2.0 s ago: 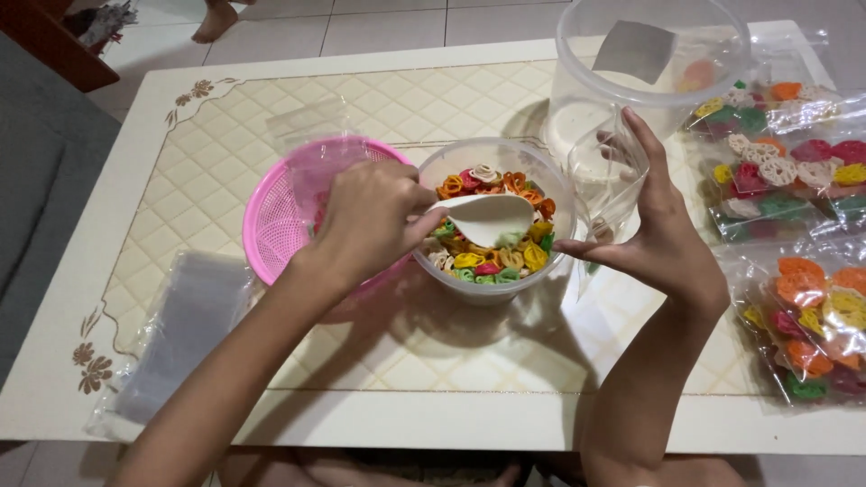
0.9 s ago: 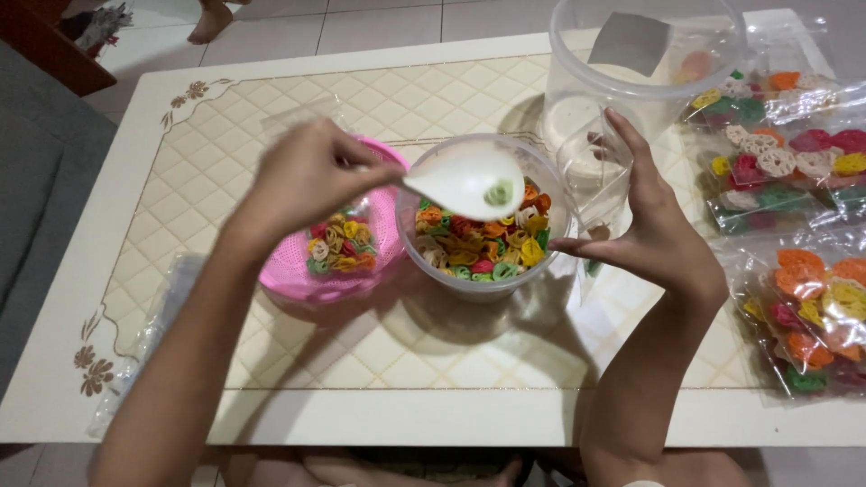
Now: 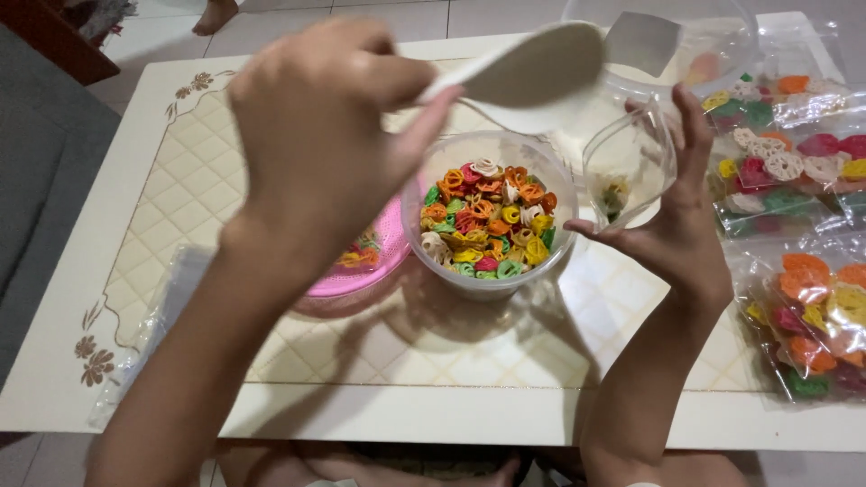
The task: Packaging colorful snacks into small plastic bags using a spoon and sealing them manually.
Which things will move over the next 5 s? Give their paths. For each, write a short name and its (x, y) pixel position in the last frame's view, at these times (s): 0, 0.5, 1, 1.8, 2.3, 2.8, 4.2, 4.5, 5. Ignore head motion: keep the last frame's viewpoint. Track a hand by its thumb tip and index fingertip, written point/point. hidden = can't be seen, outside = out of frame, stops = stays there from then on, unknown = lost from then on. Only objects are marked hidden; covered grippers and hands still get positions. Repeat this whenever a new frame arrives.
white plastic spoon: (511, 78) (447, 191) (443, 203) (436, 177) (574, 130) (522, 103) (444, 199) stops
small clear zip bag: (625, 176) (628, 175) (629, 172) (609, 178) (614, 198) (633, 179) (513, 268) (532, 269) (526, 272)
left hand: (459, 91)/(424, 105) (421, 189)/(401, 190) (419, 198)/(385, 211) (396, 165)/(386, 180) (535, 130)/(484, 142) (471, 123)/(421, 151) (514, 352)/(510, 307) (520, 356)/(511, 302) (522, 348)/(517, 314)
right hand: (570, 228)/(676, 91) (570, 228)/(681, 92) (572, 225)/(682, 91) (564, 234)/(644, 96) (565, 237)/(656, 96) (574, 238)/(682, 97) (525, 363)/(530, 292) (523, 342)/(537, 293) (522, 346)/(535, 306)

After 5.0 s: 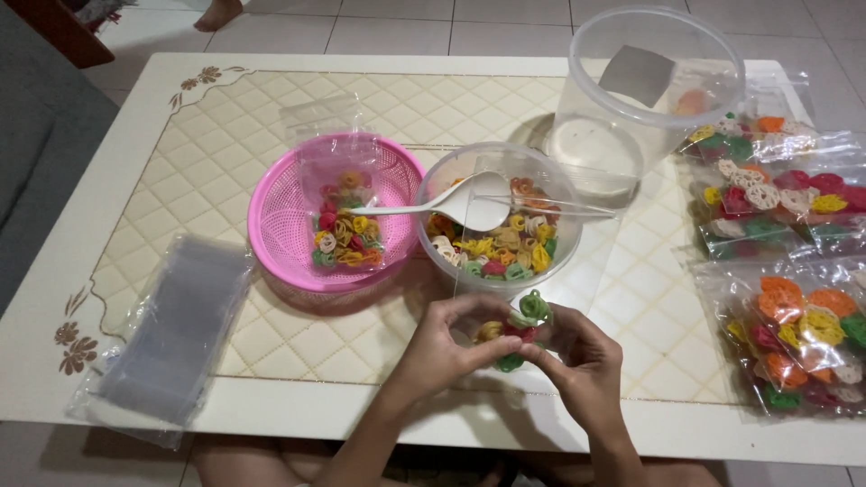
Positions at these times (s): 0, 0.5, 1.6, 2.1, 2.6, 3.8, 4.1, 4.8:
white plastic spoon: (453, 203) (453, 203) (453, 203) (453, 203) (453, 203) (482, 199) (490, 220) (496, 148)
small clear zip bag: (528, 277) (491, 280) (525, 308) (506, 350) (557, 378) (629, 221) (617, 219) (600, 218)
left hand: (524, 347)/(518, 317) (500, 322)/(499, 307) (492, 356)/(491, 310) (474, 357)/(483, 350) (498, 384)/(510, 383) (455, 194)/(453, 190) (464, 209)/(460, 209) (451, 138)/(448, 141)
right hand: (521, 348)/(533, 311) (496, 373)/(521, 298) (505, 346)/(525, 344) (546, 365)/(526, 295) (576, 366)/(509, 299) (583, 268)/(652, 144) (571, 264)/(635, 146) (560, 260)/(616, 144)

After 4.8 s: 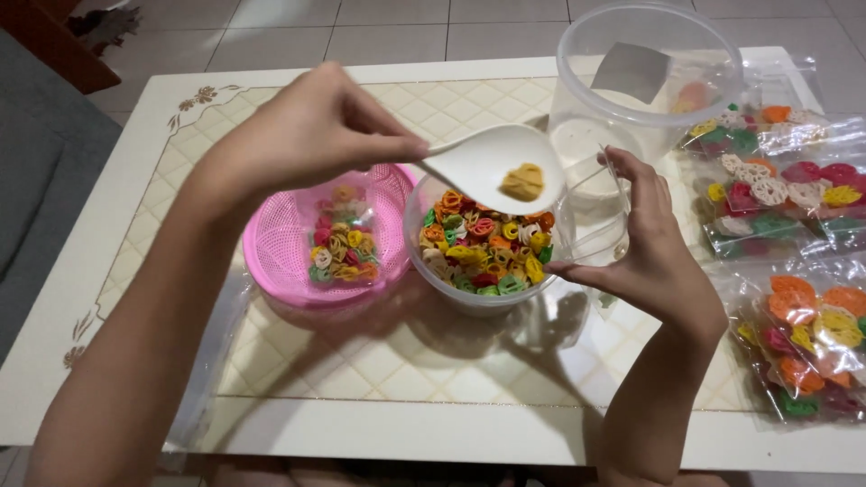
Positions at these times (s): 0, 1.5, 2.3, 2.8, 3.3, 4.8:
white plastic spoon: (476, 165) (463, 208) (464, 228) (457, 190) (561, 153) (450, 220)
small clear zip bag: (593, 230) (607, 219) (599, 219) stops
left hand: (429, 158)/(427, 160) (422, 207)/(414, 226) (439, 220)/(435, 224) (414, 182)/(414, 189) (530, 149)/(510, 150) (433, 217)/(403, 234)
right hand: (553, 274)/(606, 152) (565, 267)/(632, 141) (559, 270)/(617, 143) (559, 274)/(613, 147) (552, 262)/(639, 132) (553, 266)/(631, 133)

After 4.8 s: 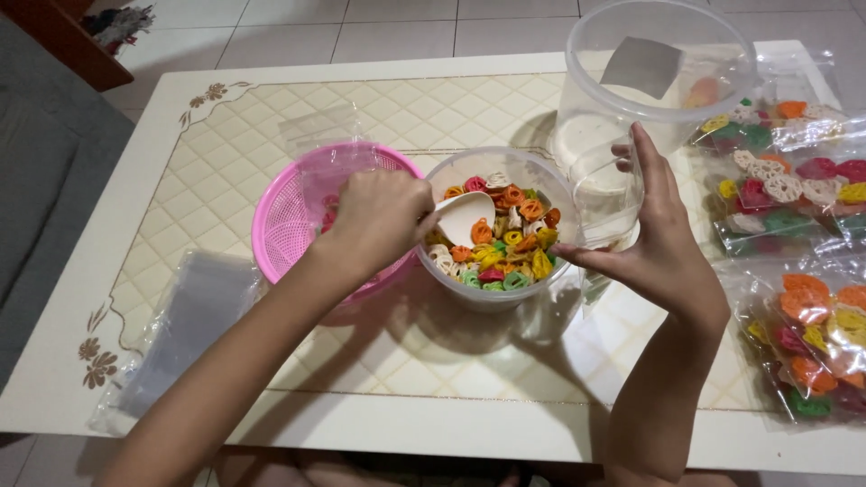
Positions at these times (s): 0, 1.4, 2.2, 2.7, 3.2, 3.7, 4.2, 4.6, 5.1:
white plastic spoon: (456, 214) (518, 153) (468, 172) (474, 212) (443, 212) (466, 162) (609, 134) (476, 136) (458, 212)
small clear zip bag: (602, 210) (599, 216) (618, 212) (615, 211) (614, 211) (607, 212) (617, 217) (626, 227) (625, 247)
left hand: (439, 211)/(409, 227) (477, 138)/(470, 134) (438, 165)/(410, 200) (450, 206)/(447, 212) (411, 204)/(392, 223) (421, 158)/(415, 163) (537, 140)/(526, 158) (445, 140)/(423, 155) (432, 201)/(418, 219)
right hand: (558, 259)/(638, 125) (553, 258)/(623, 127) (571, 248)/(663, 117) (568, 249)/(657, 120) (565, 252)/(652, 121) (562, 257)/(640, 124) (568, 244)/(666, 116) (604, 219)/(699, 111) (639, 201)/(745, 116)

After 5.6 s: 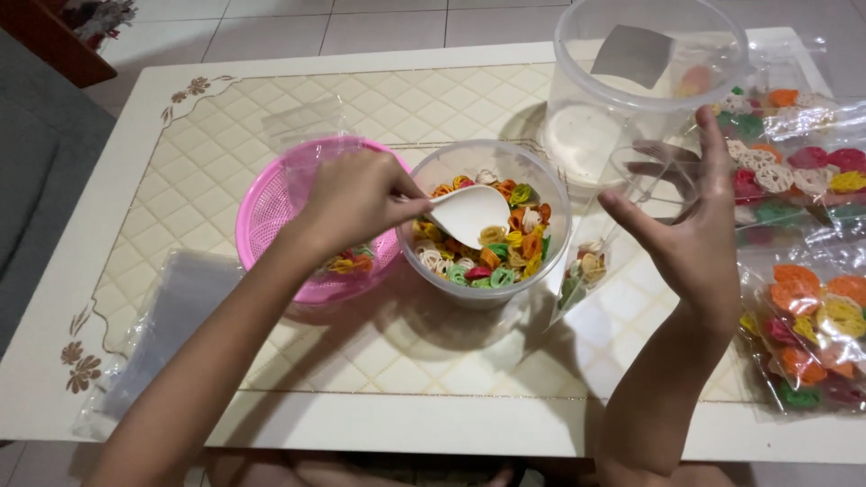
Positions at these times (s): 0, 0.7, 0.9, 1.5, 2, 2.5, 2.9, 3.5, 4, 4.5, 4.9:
white plastic spoon: (457, 211) (512, 131) (571, 128) (439, 205) (435, 218) stops
small clear zip bag: (620, 227) (606, 211) (607, 215) (624, 236) (650, 342) (519, 256) (523, 282) (485, 294) (495, 315) (512, 318) (511, 321)
left hand: (433, 207)/(429, 211) (468, 119)/(461, 120) (536, 135)/(506, 140) (417, 196)/(391, 227) (551, 401)/(556, 271) (511, 346)/(501, 288) (505, 340)/(512, 325) (472, 330)/(479, 312) (481, 347)/(484, 332) (485, 345)/(485, 340) (483, 357)/(486, 334)
right hand: (603, 199)/(712, 106) (558, 258)/(644, 112) (561, 247)/(660, 108) (604, 259)/(687, 105) (861, 403)/(725, 155) (553, 384)/(543, 266) (534, 354)/(545, 307) (504, 392)/(530, 295) (486, 394)/(497, 334) (483, 383)/(484, 353) (484, 373)/(488, 362)

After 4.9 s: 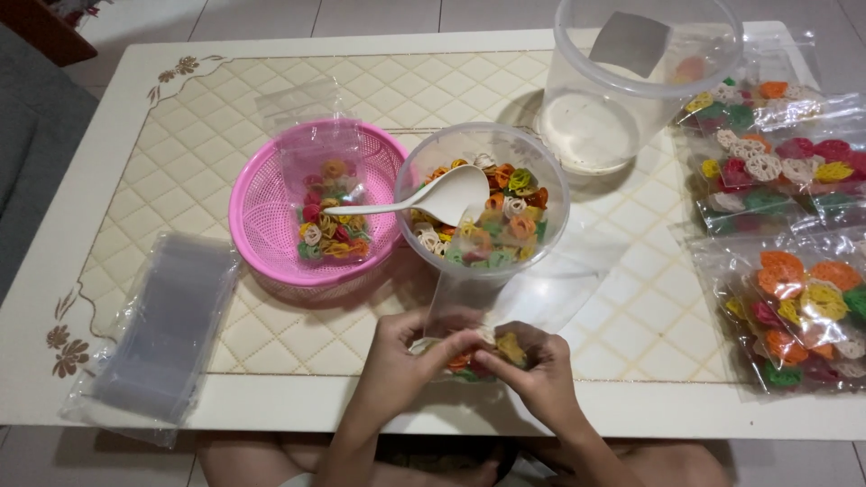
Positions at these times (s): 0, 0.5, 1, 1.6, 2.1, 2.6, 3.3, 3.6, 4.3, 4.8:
white plastic spoon: (432, 199) (432, 199) (432, 199) (432, 199) (439, 185) (471, 183) (475, 200) (445, 151) (567, 82) (446, 149)
small clear zip bag: (503, 304) (492, 295) (524, 355) (549, 374) (638, 295) (610, 188) (594, 188) (584, 198) (596, 206) (595, 201)
left hand: (476, 339)/(479, 317) (461, 325)/(467, 297) (470, 361)/(487, 326) (437, 341)/(455, 298) (421, 200)/(413, 134) (451, 175)/(435, 179) (449, 184)/(443, 188) (405, 136)/(403, 142) (482, 76)/(500, 89) (405, 145)/(405, 143)
right hand: (476, 356)/(480, 345) (471, 374)/(485, 306) (597, 436)/(521, 278) (589, 475)/(532, 312) (592, 371)/(648, 196) (556, 258)/(627, 109) (550, 246)/(605, 108) (548, 259)/(591, 123) (554, 252)/(604, 127) (555, 257)/(590, 126)

